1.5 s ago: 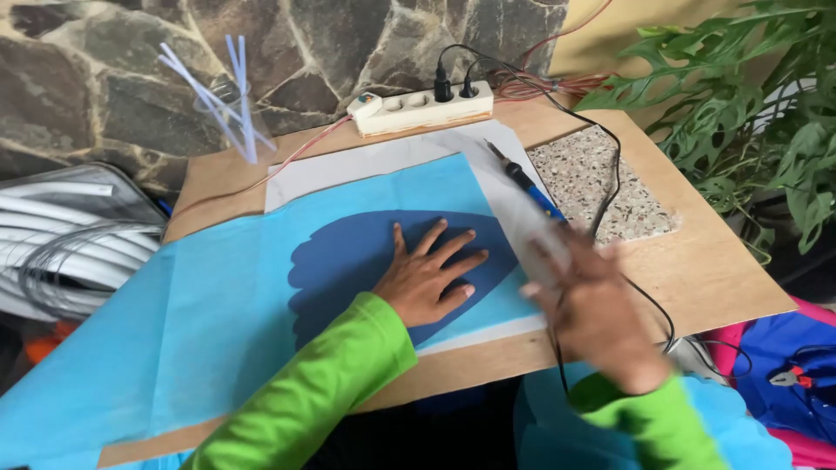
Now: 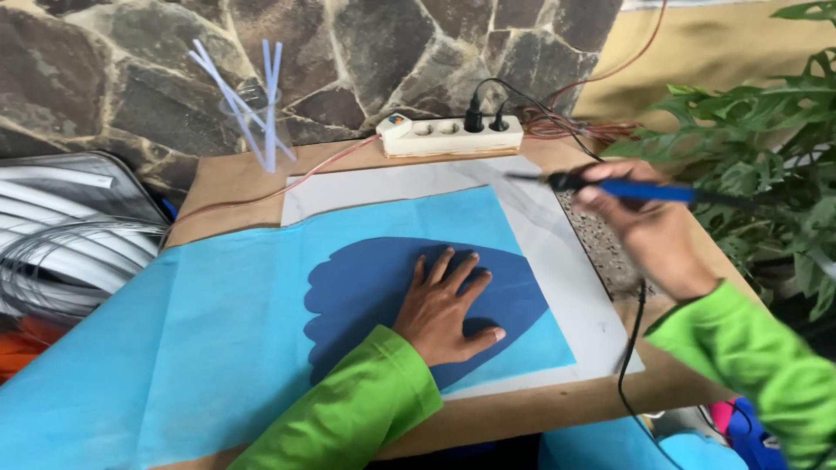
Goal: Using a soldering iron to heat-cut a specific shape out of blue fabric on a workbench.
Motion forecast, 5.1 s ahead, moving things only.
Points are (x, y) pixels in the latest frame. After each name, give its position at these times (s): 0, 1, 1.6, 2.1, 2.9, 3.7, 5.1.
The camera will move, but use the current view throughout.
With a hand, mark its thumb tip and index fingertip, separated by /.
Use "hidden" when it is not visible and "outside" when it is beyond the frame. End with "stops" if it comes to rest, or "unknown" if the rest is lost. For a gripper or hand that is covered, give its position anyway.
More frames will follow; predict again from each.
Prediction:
blue soldering iron: (614, 188) (538, 219) (546, 223) (566, 222) (597, 226) (624, 231) (547, 222)
right hand: (584, 194)/(587, 177) (506, 222)/(509, 216) (508, 221)/(511, 222) (531, 218)/(531, 226) (564, 225)/(567, 233) (595, 237)/(591, 239) (508, 218)/(510, 227)

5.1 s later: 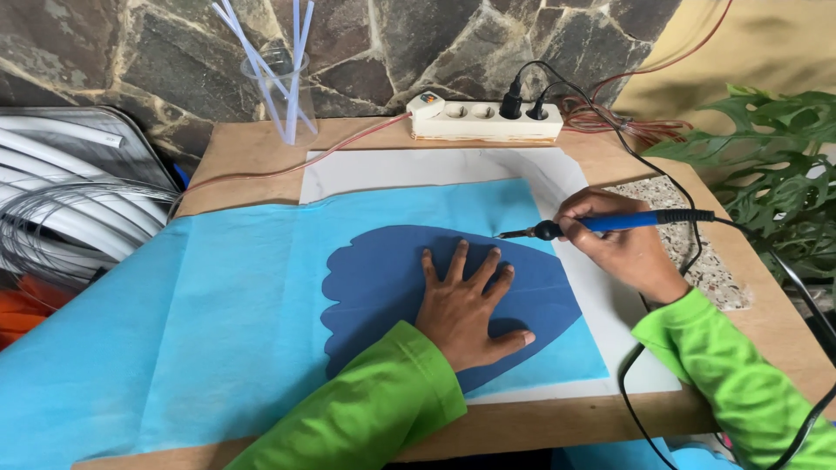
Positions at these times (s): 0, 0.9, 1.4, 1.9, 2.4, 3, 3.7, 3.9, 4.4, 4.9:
blue soldering iron: (596, 225) (647, 237) (670, 243) (662, 229) (534, 225) (541, 183) (489, 191) (489, 191) (501, 193) (517, 201)
left hand: (527, 338)/(508, 274) (534, 337)/(511, 270) (533, 339)/(512, 269) (533, 340)/(511, 271) (522, 338)/(506, 274) (484, 316)/(472, 264) stops
right hand: (558, 218)/(558, 228) (614, 232)/(615, 246) (632, 244)/(635, 252) (641, 233)/(632, 206) (520, 236)/(521, 224) (530, 199)/(500, 168) (464, 185)/(458, 192) (464, 185)/(458, 192) (473, 189)/(471, 200) (490, 191)/(490, 205)

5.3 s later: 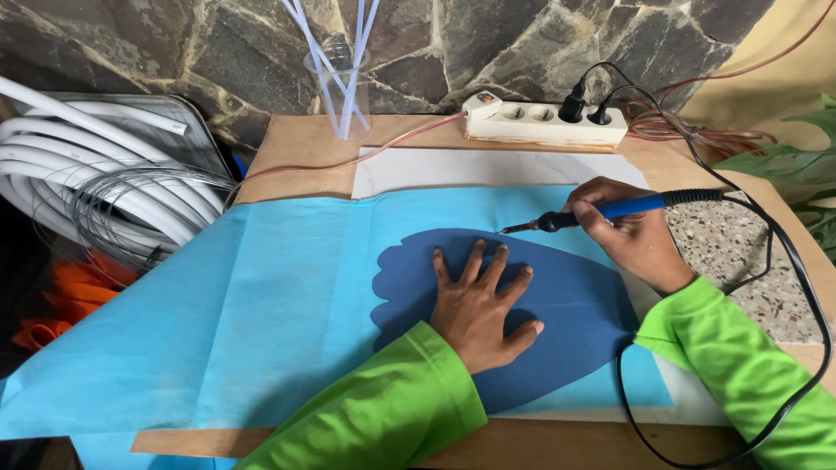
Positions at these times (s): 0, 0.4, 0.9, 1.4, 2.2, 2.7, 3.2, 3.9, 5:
blue soldering iron: (602, 211) (619, 217) (639, 223) (661, 226) (587, 213) (562, 215) (582, 218) (614, 219) (664, 233)
left hand: (534, 327)/(527, 275) (540, 326)/(530, 273) (541, 326)/(529, 271) (541, 327)/(529, 272) (533, 331)/(509, 267) stops
right hand: (574, 202)/(572, 216) (592, 209)/(583, 219) (608, 215)/(599, 227) (628, 218)/(620, 231) (553, 225)/(557, 202) (527, 224)/(530, 210) (546, 223)/(547, 217) (578, 224)/(577, 223) (625, 236)/(624, 237)

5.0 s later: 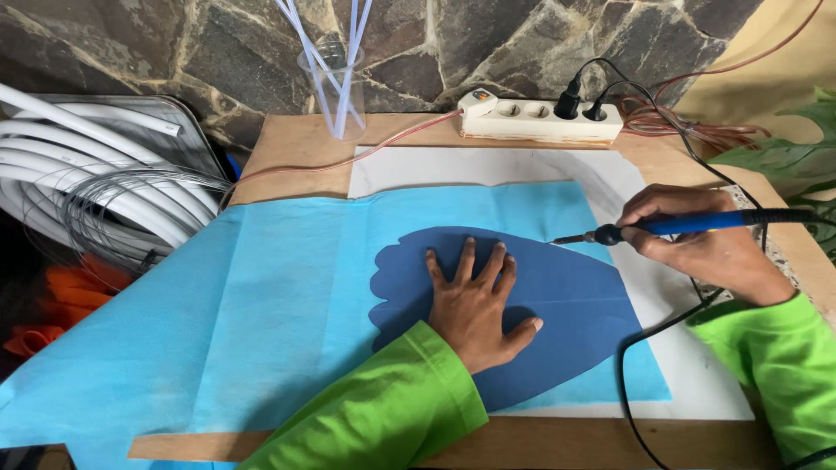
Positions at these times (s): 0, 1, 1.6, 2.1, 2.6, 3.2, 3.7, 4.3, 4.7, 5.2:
blue soldering iron: (665, 227) (537, 209) (502, 208) (512, 184) (510, 187) (528, 189) (545, 191) (568, 192) (589, 194) (551, 176)
left hand: (540, 321)/(510, 262) (532, 326)/(508, 266) (517, 319)/(505, 265) (517, 318)/(486, 258) stops
right hand: (626, 231)/(624, 232) (522, 216)/(519, 202) (488, 209)/(480, 192) (491, 179)/(483, 187) (486, 181)/(483, 195) (499, 182)/(498, 196) (518, 183)/(516, 197) (539, 184)/(539, 200) (559, 184)/(552, 200) (526, 173)/(520, 185)

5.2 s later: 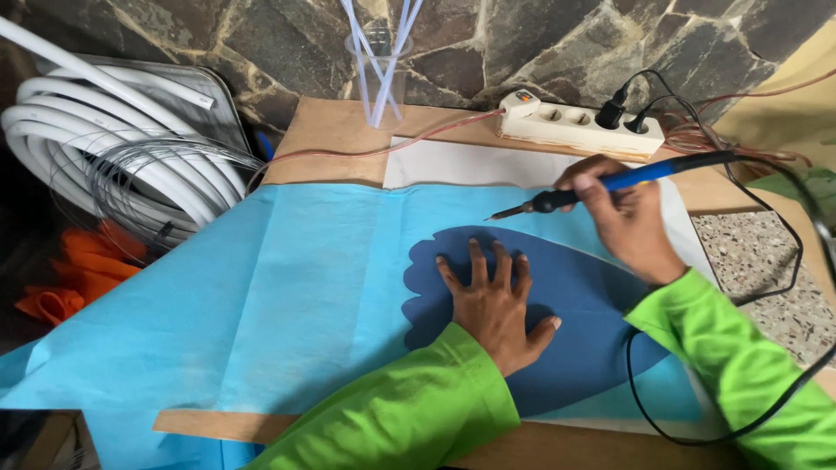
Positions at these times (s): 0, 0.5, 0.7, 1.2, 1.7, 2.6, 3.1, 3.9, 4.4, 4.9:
blue soldering iron: (604, 184) (564, 186) (565, 187) (584, 192) (604, 197) (635, 198) (507, 212) (543, 174) (531, 183) (529, 180)
right hand: (577, 178)/(568, 190) (534, 180)/(531, 191) (536, 181)/(533, 192) (556, 185)/(553, 196) (574, 190)/(569, 201) (625, 220)/(605, 195) (493, 227)/(492, 204) (528, 165)/(506, 175) (514, 173)/(497, 193) (506, 173)/(493, 194)

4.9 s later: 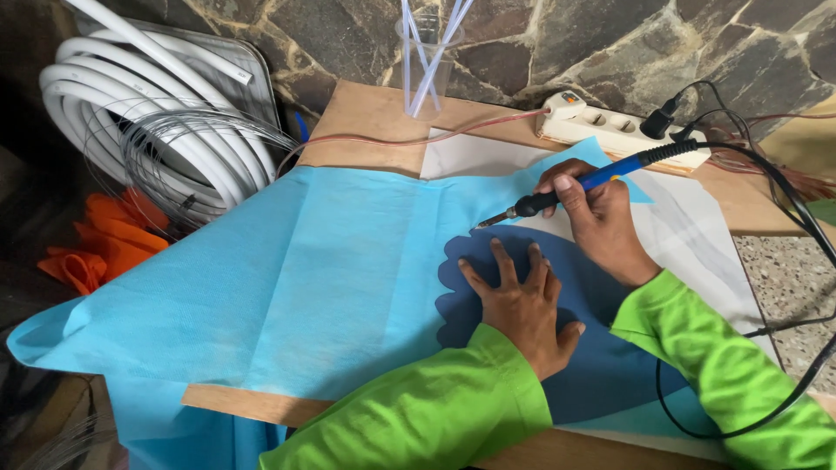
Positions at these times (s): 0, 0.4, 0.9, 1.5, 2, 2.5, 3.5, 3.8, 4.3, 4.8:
blue soldering iron: (584, 183) (592, 184) (606, 183) (619, 181) (632, 179) (591, 193) (608, 187) (618, 183) (580, 206) (501, 204)
right hand: (560, 174)/(542, 194) (571, 173)/(555, 192) (584, 174)/(571, 192) (596, 172)/(582, 190) (607, 170)/(592, 188) (572, 183)/(551, 199) (585, 180)/(569, 195) (592, 176)/(578, 194) (560, 217)/(539, 195) (486, 224)/(487, 201)

